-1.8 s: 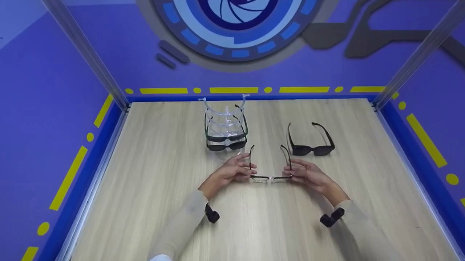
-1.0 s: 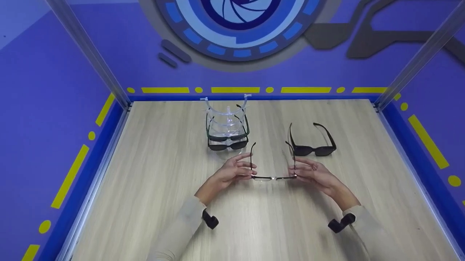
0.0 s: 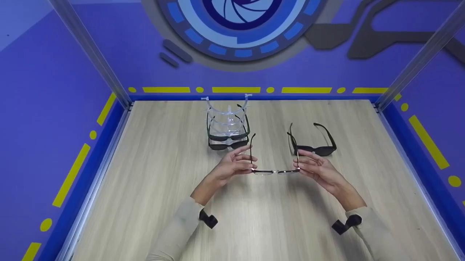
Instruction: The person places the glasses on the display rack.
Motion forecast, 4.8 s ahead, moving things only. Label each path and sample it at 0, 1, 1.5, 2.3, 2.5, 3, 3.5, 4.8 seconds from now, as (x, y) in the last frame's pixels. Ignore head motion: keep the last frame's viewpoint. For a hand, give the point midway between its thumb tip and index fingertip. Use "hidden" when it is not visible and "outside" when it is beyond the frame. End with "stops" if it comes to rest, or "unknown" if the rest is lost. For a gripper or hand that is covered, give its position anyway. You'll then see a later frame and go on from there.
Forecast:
thin-framed clear-lens eyeglasses: (275, 172) (269, 167) (261, 163) (250, 159) (250, 159) (244, 157) (238, 151) (231, 132)
left hand: (254, 158) (246, 151) (238, 149) (226, 147) (225, 147) (220, 146) (215, 141) (210, 123)
right hand: (301, 162) (296, 157) (289, 153) (278, 147) (276, 147) (271, 145) (264, 139) (256, 124)

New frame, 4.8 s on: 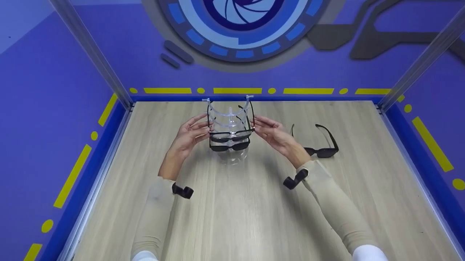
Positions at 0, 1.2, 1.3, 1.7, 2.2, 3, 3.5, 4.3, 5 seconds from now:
left hand: (211, 124) (210, 123) (210, 124) (208, 125) (203, 134) (212, 154) (228, 168) (256, 170) (272, 169)
right hand: (257, 126) (255, 125) (255, 125) (256, 126) (265, 132) (271, 155) (279, 165) (304, 167) (326, 170)

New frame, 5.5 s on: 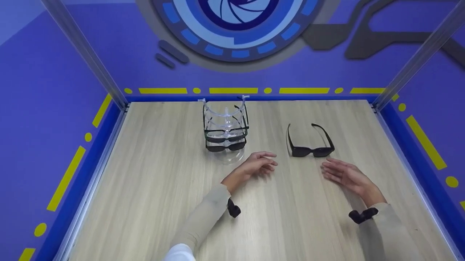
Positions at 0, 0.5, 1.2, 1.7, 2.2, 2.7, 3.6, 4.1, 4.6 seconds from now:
thick-framed black sunglasses: (312, 152) (312, 152) (312, 151) (310, 155) (306, 162) (302, 169) (292, 180) (287, 183) (283, 183)
left hand: (277, 162) (285, 154) (288, 147) (290, 149) (285, 153) (282, 159) (270, 168) (264, 168) (261, 168)
right hand: (330, 164) (339, 158) (338, 147) (334, 151) (330, 157) (327, 164) (318, 172) (311, 174) (309, 175)

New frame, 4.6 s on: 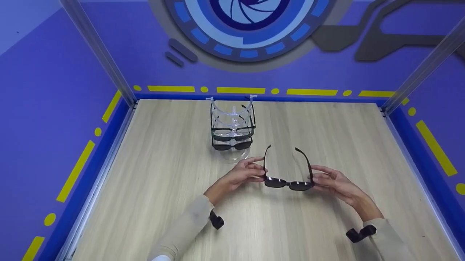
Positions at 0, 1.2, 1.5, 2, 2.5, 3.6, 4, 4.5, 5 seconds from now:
thick-framed black sunglasses: (288, 184) (292, 177) (291, 174) (287, 165) (282, 158) (273, 144) (267, 141) (259, 134) (253, 129)
left hand: (266, 168) (268, 161) (267, 157) (262, 149) (256, 142) (246, 127) (240, 125) (233, 119) (226, 115)
right hand: (315, 176) (322, 170) (322, 168) (318, 159) (314, 151) (306, 139) (300, 137) (292, 129) (285, 125)

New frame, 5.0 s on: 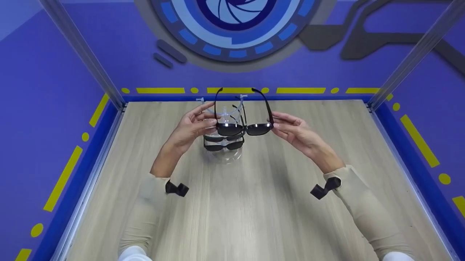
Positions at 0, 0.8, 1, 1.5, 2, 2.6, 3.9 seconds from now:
thick-framed black sunglasses: (245, 129) (238, 124) (236, 122) (231, 116) (226, 115) stops
left hand: (217, 115) (210, 111) (209, 110) (205, 106) (200, 107) stops
right hand: (276, 123) (268, 118) (266, 115) (262, 109) (256, 109) stops

